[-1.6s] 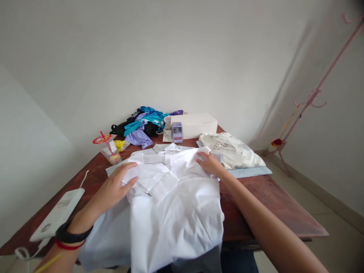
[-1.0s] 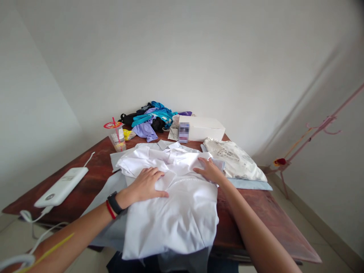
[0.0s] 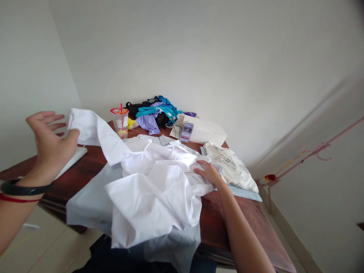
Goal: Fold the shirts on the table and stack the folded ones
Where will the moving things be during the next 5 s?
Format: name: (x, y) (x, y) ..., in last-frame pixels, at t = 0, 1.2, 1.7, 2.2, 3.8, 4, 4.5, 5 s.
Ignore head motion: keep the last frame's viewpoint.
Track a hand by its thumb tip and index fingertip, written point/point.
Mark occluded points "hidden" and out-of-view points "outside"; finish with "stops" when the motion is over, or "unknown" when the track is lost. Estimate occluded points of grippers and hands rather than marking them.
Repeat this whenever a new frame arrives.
white long-sleeved dress shirt: (156, 190) (161, 190) (161, 187) (160, 193) (158, 193) (158, 193) (154, 177) (165, 181)
left hand: (80, 127)/(56, 109) outside (171, 234)/(185, 217) outside/(139, 271) (165, 173)/(165, 156) (166, 169)/(165, 169) (197, 203)/(181, 197) (241, 256)/(251, 238)
right hand: (195, 169)/(196, 161) (195, 169)/(196, 161) (196, 168)/(198, 161) (196, 168)/(200, 159) (196, 168)/(199, 160) (196, 167)/(199, 160) (205, 154)/(202, 157) (214, 151)/(208, 153)

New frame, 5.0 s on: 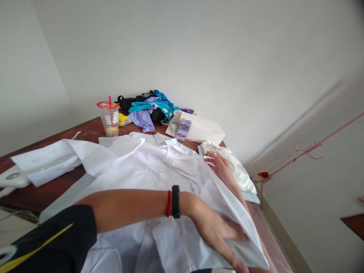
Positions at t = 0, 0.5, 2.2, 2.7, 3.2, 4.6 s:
white long-sleeved dress shirt: (159, 186) (158, 199) (157, 190) (157, 196) stops
left hand: outside/(255, 253) (185, 148)/(187, 149) (156, 129)/(157, 119) (166, 151)/(166, 140) stops
right hand: (213, 153)/(206, 154) (192, 166)/(190, 166) (197, 161)/(196, 160) (195, 164)/(195, 164) stops

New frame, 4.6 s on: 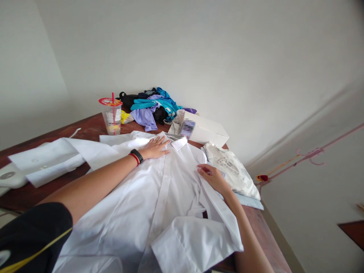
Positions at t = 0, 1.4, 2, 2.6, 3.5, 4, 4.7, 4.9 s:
white long-sleeved dress shirt: (161, 199) (160, 203) (157, 208) (161, 196) stops
left hand: (169, 152)/(169, 140) (168, 151)/(169, 141) (168, 150)/(170, 140) (167, 149)/(169, 140) (166, 148)/(168, 140) (170, 148)/(169, 141) (185, 163)/(177, 172) (184, 163)/(178, 172)
right hand: (199, 169)/(197, 168) (191, 245)/(186, 223) (250, 272)/(239, 264) (189, 187)/(184, 183) (187, 168)/(178, 168) (186, 170)/(177, 168) (184, 170)/(178, 173) (184, 170)/(178, 173)

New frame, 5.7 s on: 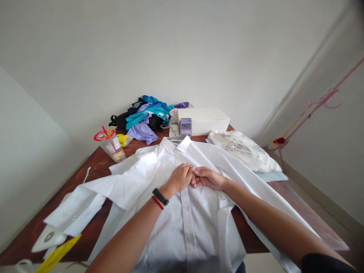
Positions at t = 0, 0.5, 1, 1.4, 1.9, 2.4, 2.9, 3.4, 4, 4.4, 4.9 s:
left hand: (194, 167)/(192, 180) (191, 167)/(189, 179) (193, 165)/(192, 175) (190, 162)/(190, 153) (204, 178)/(196, 153) (203, 174)/(197, 153) (205, 177)/(201, 155) (215, 192)/(214, 165) (215, 193)/(213, 164) (210, 188)/(207, 163) (200, 180)/(200, 176)
right hand: (194, 172)/(192, 179) (188, 169)/(189, 183) (191, 174)/(189, 181) (192, 175)/(186, 166) (195, 185)/(181, 178) (195, 184)/(183, 181) (203, 166)/(200, 158) (193, 178)/(190, 168) (193, 177)/(190, 172) (193, 172)/(195, 174) (232, 148)/(233, 146)

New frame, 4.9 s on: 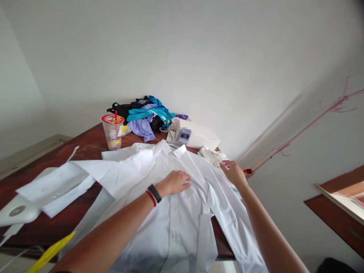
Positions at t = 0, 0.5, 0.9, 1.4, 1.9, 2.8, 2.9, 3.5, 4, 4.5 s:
folded cream printed T-shirt: (219, 159) (219, 159) (219, 159) (219, 159) (219, 159) (219, 159) (219, 159) (219, 159) (219, 159) (225, 167)
right hand: (221, 164)/(221, 163) (224, 169)/(229, 168) (226, 169)/(226, 170) (227, 169)/(227, 171) (227, 169)/(227, 170) (228, 170)/(227, 171) (228, 170)/(227, 171) (229, 168)/(228, 167) (232, 171)/(235, 170) (233, 170)/(238, 170)

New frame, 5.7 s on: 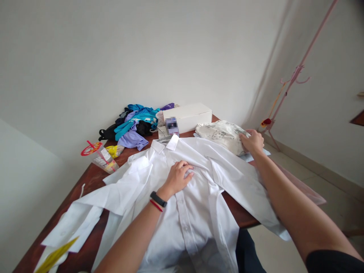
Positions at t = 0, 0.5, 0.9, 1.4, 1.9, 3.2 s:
folded cream printed T-shirt: (225, 136) (223, 136) (222, 135) (224, 136) (223, 136) (237, 129)
right hand: (241, 135)/(247, 131) (227, 136)/(225, 131) (230, 132)/(229, 132) (234, 139)/(241, 131) (235, 135)/(244, 127) (251, 123)/(246, 121)

